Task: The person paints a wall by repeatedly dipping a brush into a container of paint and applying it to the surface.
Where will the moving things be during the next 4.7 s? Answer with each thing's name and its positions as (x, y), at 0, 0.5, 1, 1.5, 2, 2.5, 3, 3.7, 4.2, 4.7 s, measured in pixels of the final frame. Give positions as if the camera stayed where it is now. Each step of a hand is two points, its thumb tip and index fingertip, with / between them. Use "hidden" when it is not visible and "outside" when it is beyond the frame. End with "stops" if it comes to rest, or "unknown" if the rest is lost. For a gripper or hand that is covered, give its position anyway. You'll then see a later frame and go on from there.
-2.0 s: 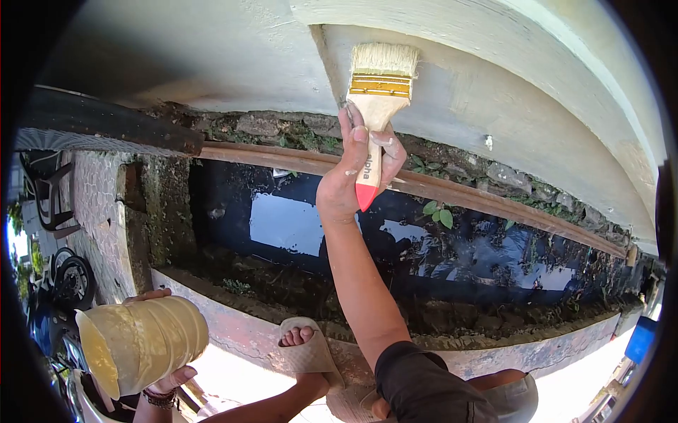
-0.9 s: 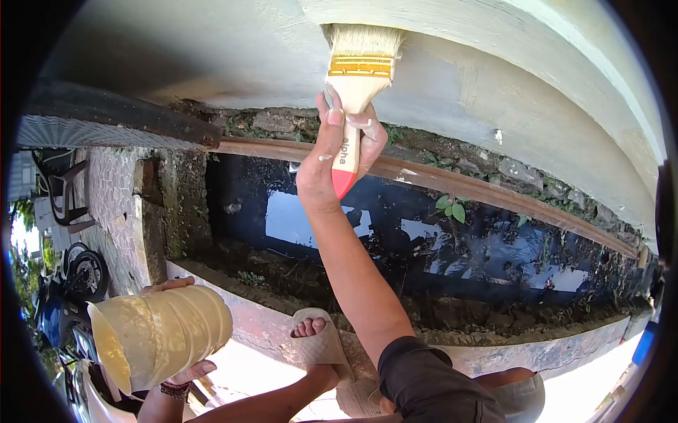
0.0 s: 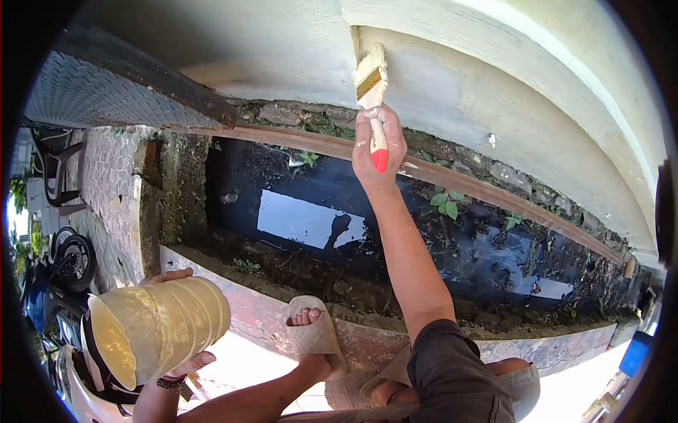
wooden paintbrush with red tip: (373, 97) (370, 112) (374, 81) (375, 81) (358, 114) (361, 124) (364, 121) (358, 118) (374, 98) (375, 114)
left hand: (216, 360)/(160, 273) (214, 366)/(155, 283) (212, 367)/(152, 286) (212, 362)/(156, 287) (207, 360)/(157, 285) (196, 363)/(141, 284) (201, 362)/(146, 281) (203, 353)/(149, 279) (197, 361)/(145, 285) (201, 355)/(161, 285)
right hand: (362, 120)/(369, 113) (366, 136)/(362, 130) (364, 120)/(364, 111) (361, 116)/(362, 109) (363, 120)/(356, 115) (366, 140)/(362, 134) (374, 133)/(367, 126) (355, 140)/(351, 131) (376, 131)/(364, 121) (386, 130)/(374, 123)

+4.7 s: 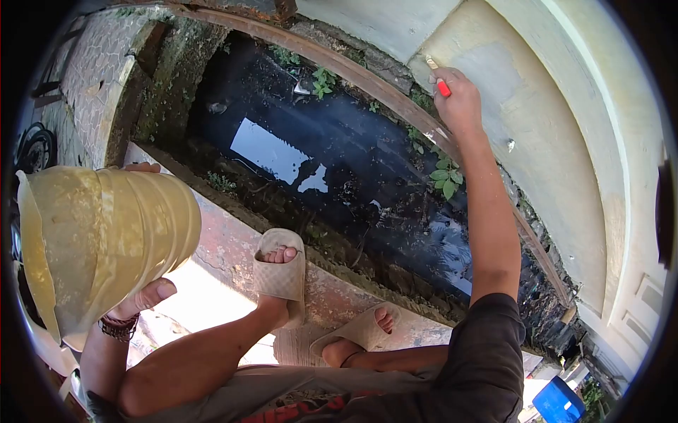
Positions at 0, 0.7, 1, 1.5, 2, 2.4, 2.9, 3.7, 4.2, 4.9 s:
wooden paintbrush with red tip: (435, 73) (556, 274) (544, 310) (524, 153) (456, 91) (471, 86) (485, 65) (492, 107) (473, 111) (499, 123)
ribbed plastic paint container: (106, 245) (354, 180) (427, 199) (342, 167) (271, 165) (268, 150) (266, 146) (286, 150) (279, 145) (285, 143)
left hand: (173, 291)/(132, 181) (343, 236)/(347, 142) (402, 238)/(419, 166) (341, 218)/(327, 143) (300, 217)/(283, 170) (299, 204)/(283, 156) (299, 199)/(281, 150) (316, 209)/(304, 157) (313, 202)/(300, 161) (323, 201)/(312, 162)
right hand: (438, 91)/(431, 80) (579, 298)/(585, 277) (586, 334)/(581, 305) (512, 193)/(518, 180) (454, 112)/(453, 100) (446, 109)/(449, 102) (457, 94)/(461, 87) (487, 129)/(487, 121) (459, 127)/(462, 123) (492, 140)/(491, 135)

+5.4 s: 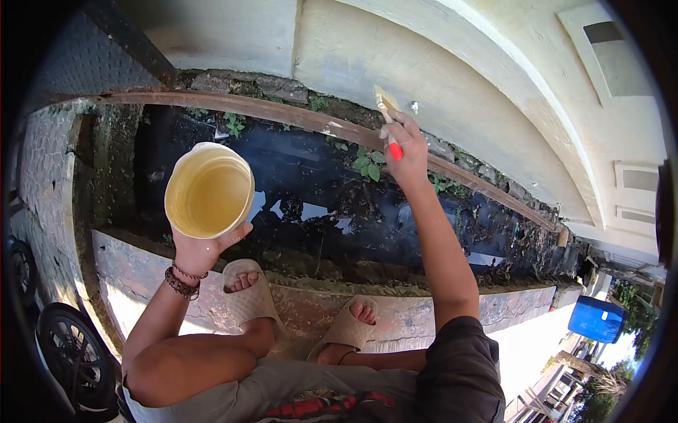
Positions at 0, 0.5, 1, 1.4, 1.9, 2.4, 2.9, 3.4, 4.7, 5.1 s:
wooden paintbrush with red tip: (388, 113) (356, 193) (249, 204) (238, 188) (235, 211) (221, 236) (215, 233) (242, 223) (247, 219) (282, 202)
ribbed plastic paint container: (210, 191) (264, 187) (253, 190) (247, 185) (250, 185) (249, 187) (246, 163) (254, 162) (251, 184) (274, 175)
left hand: (246, 230)/(223, 191) (274, 216)/(245, 163) (268, 201)/(223, 156) (265, 190)/(207, 146) (257, 187)/(207, 137) (254, 189)/(210, 133) (256, 214)/(225, 135) (259, 218)/(231, 141) (255, 200)/(227, 142) (271, 210)/(255, 153)
right hand: (387, 137)/(387, 132) (418, 186)/(416, 160) (229, 229)/(250, 187) (221, 210)/(247, 169) (244, 227)/(221, 205) (262, 235)/(220, 233) (258, 289)/(219, 271) (288, 270)/(244, 256) (284, 237)/(267, 237) (300, 238)/(289, 232)

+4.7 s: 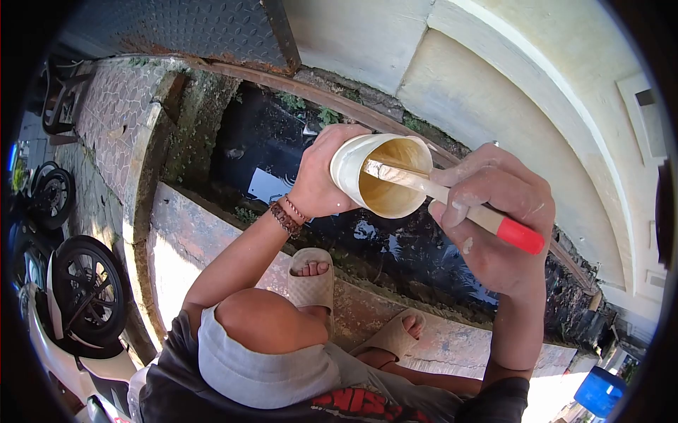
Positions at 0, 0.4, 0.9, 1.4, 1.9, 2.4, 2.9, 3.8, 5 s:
wooden paintbrush with red tip: (429, 188) (423, 192) (470, 185) (459, 204) (438, 226) (436, 163) (466, 157) (468, 166) (454, 173)
ribbed plastic paint container: (381, 174) (391, 174) (410, 170) (411, 153) (370, 87) (376, 72) (380, 73) (384, 75) (385, 75)
left hand: (378, 189)/(371, 134) (380, 204)/(379, 151) (401, 178)/(413, 140) (406, 165)/(411, 128) (394, 122)/(387, 95) (398, 95)/(384, 73) (399, 97)/(387, 75) stops
right hand: (446, 209)/(453, 201) (426, 225)/(428, 214) (501, 216)/(502, 207) (478, 233)/(478, 225) (431, 242)/(428, 239) (433, 183)/(427, 183) (457, 172)/(455, 168) (459, 181)/(456, 178) (446, 187)/(445, 185)

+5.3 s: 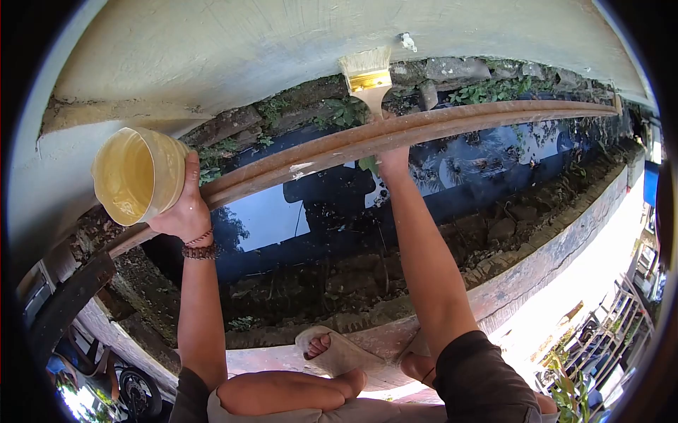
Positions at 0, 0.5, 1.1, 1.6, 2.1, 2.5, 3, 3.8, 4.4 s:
wooden paintbrush with red tip: (371, 90) (365, 108) (351, 77) (349, 103) (345, 89) (349, 93) (344, 112) (337, 132) (397, 259)
ribbed plastic paint container: (142, 176) (143, 175) (140, 178) (140, 176) (140, 177) (141, 177) (141, 177) (144, 175) (152, 200)
left hand: (194, 152)/(157, 155) (191, 151)/(156, 154) (195, 154)/(156, 156) (196, 151)/(156, 155) (194, 150)/(158, 153) (197, 152)/(151, 153) (194, 149)/(154, 154) (194, 153)/(150, 157) (184, 198)/(121, 208)
right hand: (373, 127)/(373, 120) (369, 131)/(364, 130) (355, 114)/(351, 105) (348, 126)/(349, 122) (344, 120)/(341, 114) (356, 119)/(353, 117) (350, 140)/(350, 134) (348, 170)/(344, 170) (410, 286)/(419, 263)

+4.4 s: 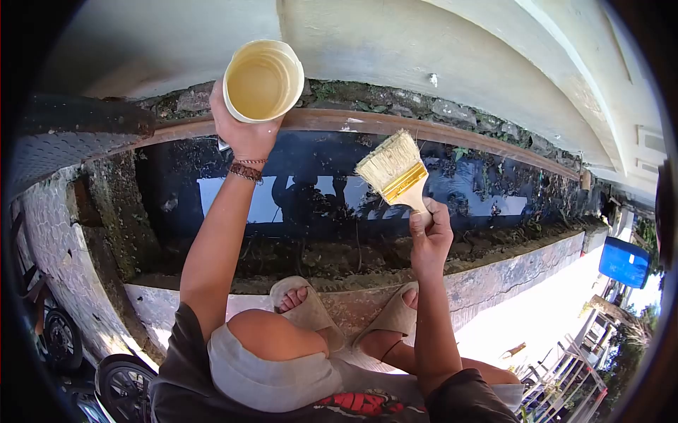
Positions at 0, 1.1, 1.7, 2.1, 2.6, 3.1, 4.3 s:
wooden paintbrush with red tip: (407, 190) (360, 118) (354, 84) (354, 79) (354, 109) (355, 116) (347, 108)
ribbed plastic paint container: (263, 82) (175, 238) (144, 291) (145, 293) (142, 289) (143, 292) (144, 300)
left hand: (286, 96)/(231, 74) (227, 245)/(189, 210) (199, 302)/(138, 246) (198, 303)/(139, 247) (201, 299)/(124, 242) (204, 304)/(129, 243) (206, 310)/(130, 245)
right hand: (413, 210)/(419, 199) (360, 150)/(359, 145) (349, 110)/(350, 106) (350, 106)/(348, 100) (350, 130)/(349, 126) (351, 137)/(351, 133) (347, 138)/(346, 140)

